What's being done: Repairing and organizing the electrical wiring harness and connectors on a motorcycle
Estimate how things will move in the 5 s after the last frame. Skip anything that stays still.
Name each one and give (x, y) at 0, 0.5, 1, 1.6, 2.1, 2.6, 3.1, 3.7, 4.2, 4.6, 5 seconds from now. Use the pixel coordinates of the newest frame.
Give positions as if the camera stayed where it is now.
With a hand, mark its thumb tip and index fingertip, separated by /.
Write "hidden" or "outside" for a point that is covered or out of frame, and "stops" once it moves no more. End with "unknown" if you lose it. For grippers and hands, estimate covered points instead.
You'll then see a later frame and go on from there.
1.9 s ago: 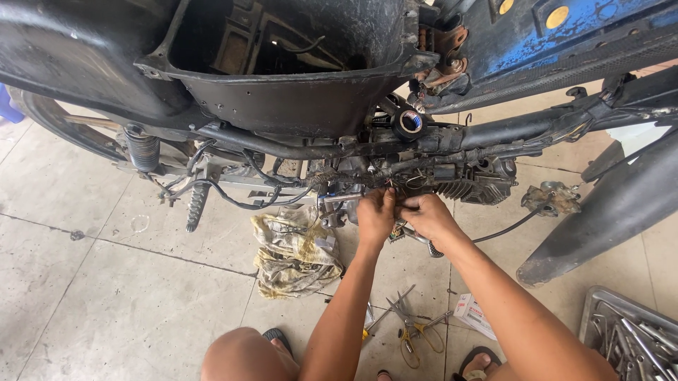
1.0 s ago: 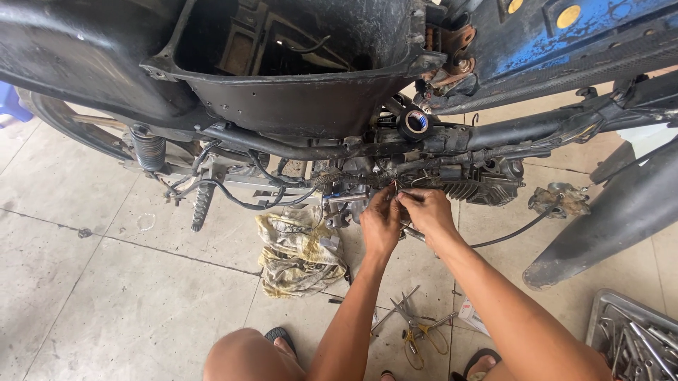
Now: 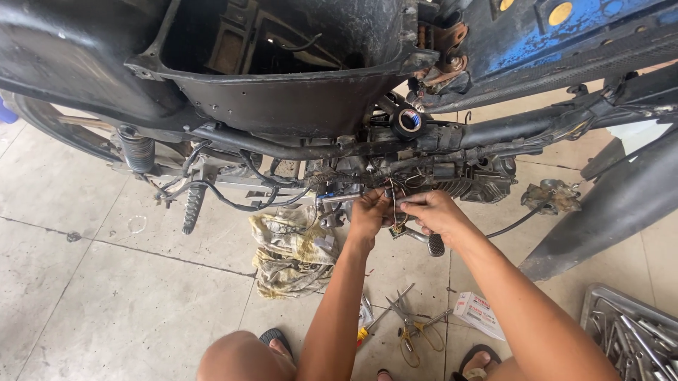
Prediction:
black electrical tape roll: (409, 122) (409, 122) (409, 122) (409, 122) (409, 122) (409, 122) (405, 144) (408, 187) (396, 178) stops
colored wire bundle with connector: (394, 204) (395, 205) (394, 201) (393, 191) (393, 201) (399, 202) (411, 221) stops
left hand: (386, 193)/(392, 192) (393, 189)/(391, 190) (392, 196)/(388, 194) (395, 204)/(388, 189) (388, 204)/(390, 191) (396, 196)/(391, 196) (391, 184)/(398, 158) (405, 216)/(395, 192) (399, 209)/(394, 186) stops
right hand: (403, 207)/(401, 202) (407, 213)/(405, 207) (403, 207)/(400, 202) (401, 199)/(397, 194) (395, 194)/(391, 194) (427, 153)/(424, 131) (412, 155)/(412, 139) (430, 192)/(436, 162) (422, 199)/(430, 149) (417, 190)/(419, 148) (417, 188)/(415, 148)

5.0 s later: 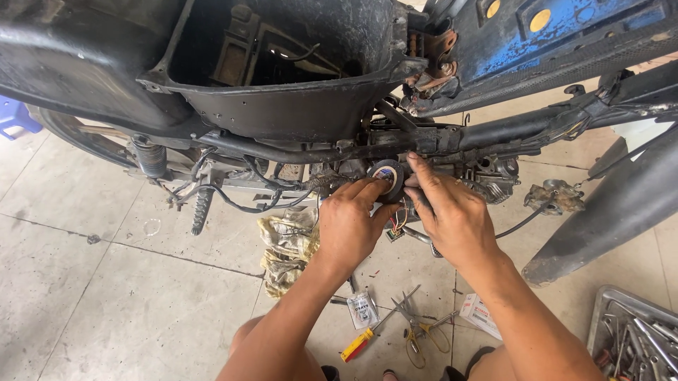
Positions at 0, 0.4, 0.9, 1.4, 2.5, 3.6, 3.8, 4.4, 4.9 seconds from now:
black electrical tape roll: (387, 179) (393, 189) (388, 192) (402, 203) (421, 211) (444, 187) (438, 176) (423, 148) (411, 128)
colored wire bundle with connector: (397, 221) (397, 221) (397, 221) (397, 221) (397, 221) (397, 221) (397, 221) (397, 221) (407, 203)
short strip of black tape: hidden hidden hidden hidden hidden hidden (493, 170) (564, 160) (474, 181)
left hand: (396, 208)/(387, 189) (400, 214)/(390, 194) (400, 216)/(387, 195) (409, 226)/(405, 183) (405, 242)/(416, 201) (461, 192)/(446, 167) (497, 174)/(474, 155) (427, 146)/(429, 131) (406, 202)/(400, 194)
right hand: (412, 191)/(408, 152) (417, 200)/(413, 175) (414, 195)/(415, 159) (429, 192)/(424, 170) (421, 225)/(423, 198) (454, 185)/(454, 182) (492, 170)/(491, 165) (547, 170)/(553, 153) (468, 192)/(476, 169)

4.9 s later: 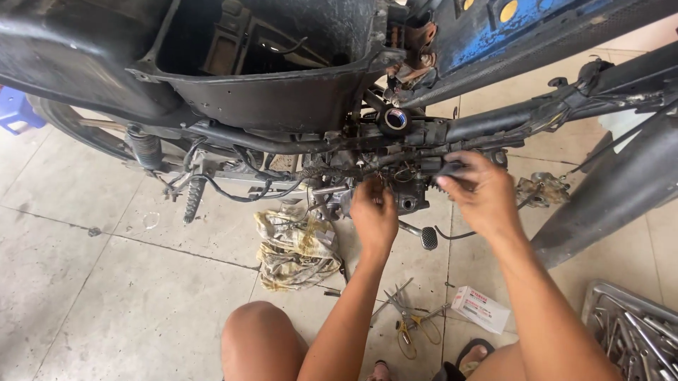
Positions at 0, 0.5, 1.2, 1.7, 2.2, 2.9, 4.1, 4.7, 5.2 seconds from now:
colored wire bundle with connector: (383, 190) (386, 203) (382, 209) (382, 209) (379, 207) (378, 197) (377, 205) (386, 202) (387, 199)
short strip of black tape: (449, 169) (409, 193) (395, 192) (387, 194) (387, 195) (386, 195) hidden hidden hidden
left hand: (387, 192)/(382, 185) (375, 199)/(380, 192) (373, 201)/(379, 194) (375, 196)/(383, 193) (382, 198)/(382, 198) (374, 200)/(374, 195) (373, 201)/(379, 182) (381, 196)/(387, 196) (386, 192)/(387, 191)
right hand: (444, 180)/(451, 157) (409, 194)/(406, 186) (396, 192)/(399, 190) (389, 193)/(395, 193) (391, 192)/(397, 191) (391, 203)/(393, 195) (387, 190)/(385, 190) (394, 199)/(391, 195) (399, 205)/(398, 199)

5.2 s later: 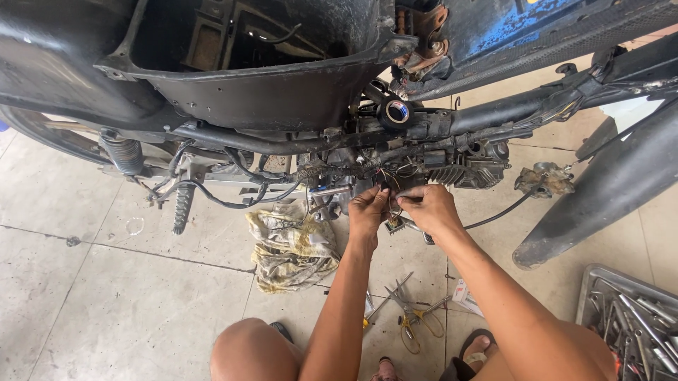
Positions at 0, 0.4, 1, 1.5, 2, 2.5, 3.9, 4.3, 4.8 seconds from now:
colored wire bundle with connector: (390, 199) (389, 196) (383, 188) (383, 191) (386, 198) (393, 198) (382, 187) stops
right hand: (400, 203)/(399, 196) (401, 202)/(398, 195) (390, 198)/(386, 189) (387, 190)/(386, 186) (391, 185)/(388, 185) (394, 189)/(393, 188) (389, 191)/(384, 184) (381, 183)/(380, 183) (391, 176)/(394, 176)

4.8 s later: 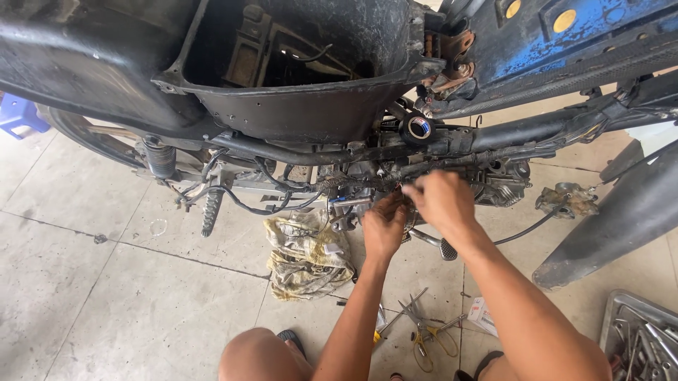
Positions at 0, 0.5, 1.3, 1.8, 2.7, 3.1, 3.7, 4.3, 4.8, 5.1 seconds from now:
black electrical tape roll: (418, 129) (423, 137) (406, 180) (411, 201) (420, 210) hidden hidden (403, 136) stops
colored wire bundle with connector: (406, 199) (410, 221) (410, 221) (410, 221) (410, 221) (410, 221) (410, 221) (405, 198) (409, 207) (404, 206)
short strip of black tape: hidden hidden hidden hidden hidden hidden (489, 164) (458, 179) (416, 199) (409, 196)
left hand: (404, 209)/(401, 196) (399, 187)/(409, 168) (409, 214)/(410, 189) (425, 225)/(415, 192) (420, 248)/(420, 194) (460, 191)/(452, 164) (425, 158)/(431, 149) (409, 204)/(408, 199) (403, 194)/(402, 199) (398, 206)/(400, 204)
right hand: (412, 189)/(414, 189) (416, 159)/(427, 143) (423, 199)/(425, 189) (439, 186)/(441, 182) (420, 211)/(418, 211) (441, 167)/(441, 175) (469, 172)/(476, 160) (461, 183)/(457, 176) (419, 198)/(418, 201) (415, 192)/(415, 196)

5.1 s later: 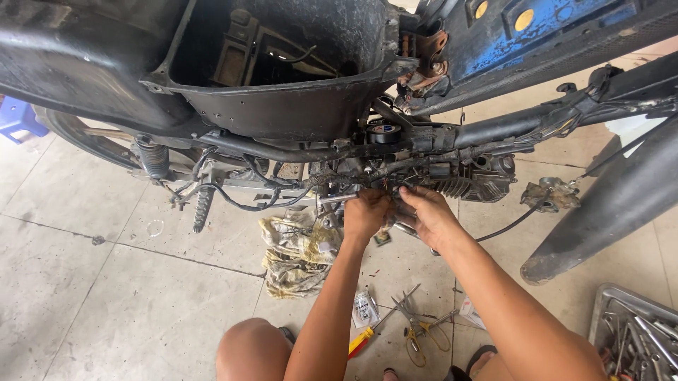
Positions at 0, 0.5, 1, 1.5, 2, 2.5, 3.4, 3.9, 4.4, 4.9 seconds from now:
left hand: (385, 202)/(387, 200) (384, 201)/(390, 194) (389, 199)/(390, 194) (389, 200)/(390, 192) (391, 201)/(390, 191) (391, 205)/(390, 190) (392, 196)/(392, 199) (395, 201)/(392, 192) (396, 203)/(392, 188) (398, 207)/(389, 189)

